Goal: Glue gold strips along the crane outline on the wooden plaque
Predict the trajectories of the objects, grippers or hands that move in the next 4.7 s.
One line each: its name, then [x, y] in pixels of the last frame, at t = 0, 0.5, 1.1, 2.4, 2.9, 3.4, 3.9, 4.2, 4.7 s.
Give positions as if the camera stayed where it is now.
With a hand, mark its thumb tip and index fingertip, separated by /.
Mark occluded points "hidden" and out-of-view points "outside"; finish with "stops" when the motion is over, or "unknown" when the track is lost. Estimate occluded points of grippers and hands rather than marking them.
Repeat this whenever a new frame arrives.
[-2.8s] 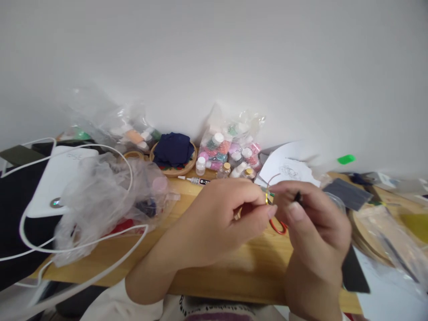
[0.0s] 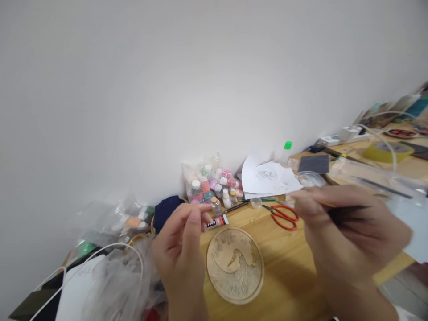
black tweezers: hidden [313, 213] [290, 186] [290, 184] [255, 225] [259, 226] [255, 229] stops
thin gold strip: [254, 201] [263, 212] [253, 197] [253, 195] [239, 244] [243, 246] stops
left hand: [197, 210]/[211, 212] [244, 224]/[247, 241] [247, 215]/[248, 227] [245, 214]/[250, 226] [237, 252]/[238, 262] [236, 261]/[239, 257] [237, 273]/[244, 267] stops

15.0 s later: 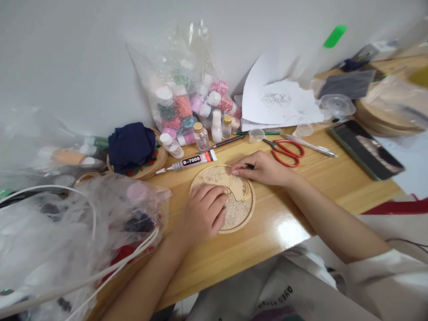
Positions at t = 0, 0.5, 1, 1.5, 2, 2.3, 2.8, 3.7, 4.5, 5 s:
black tweezers: [249, 166] [249, 166] [250, 166] [254, 166] [257, 165] [257, 165] [258, 163] stops
right hand: [232, 174]/[229, 175] [232, 174]/[230, 177] [233, 174]/[231, 177] [237, 174]/[235, 176] [240, 171]/[239, 175] [240, 171]/[241, 174] [241, 170]/[243, 175] [244, 169]/[246, 174] stops

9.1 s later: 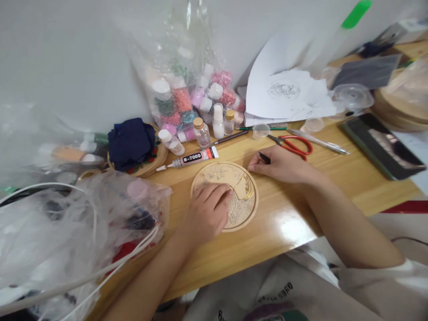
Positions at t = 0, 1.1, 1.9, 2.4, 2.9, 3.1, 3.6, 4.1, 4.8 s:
black tweezers: [265, 158] [265, 158] [264, 158] [264, 158] [272, 154] [263, 150] [261, 149] [261, 165] [270, 151]
right hand: [247, 167]/[251, 171] [249, 167]/[252, 172] [248, 166]/[251, 171] [246, 165]/[251, 172] [257, 144]/[255, 143] [253, 153]/[250, 150] [252, 151]/[247, 135] [249, 161]/[244, 163] [253, 151]/[245, 163]

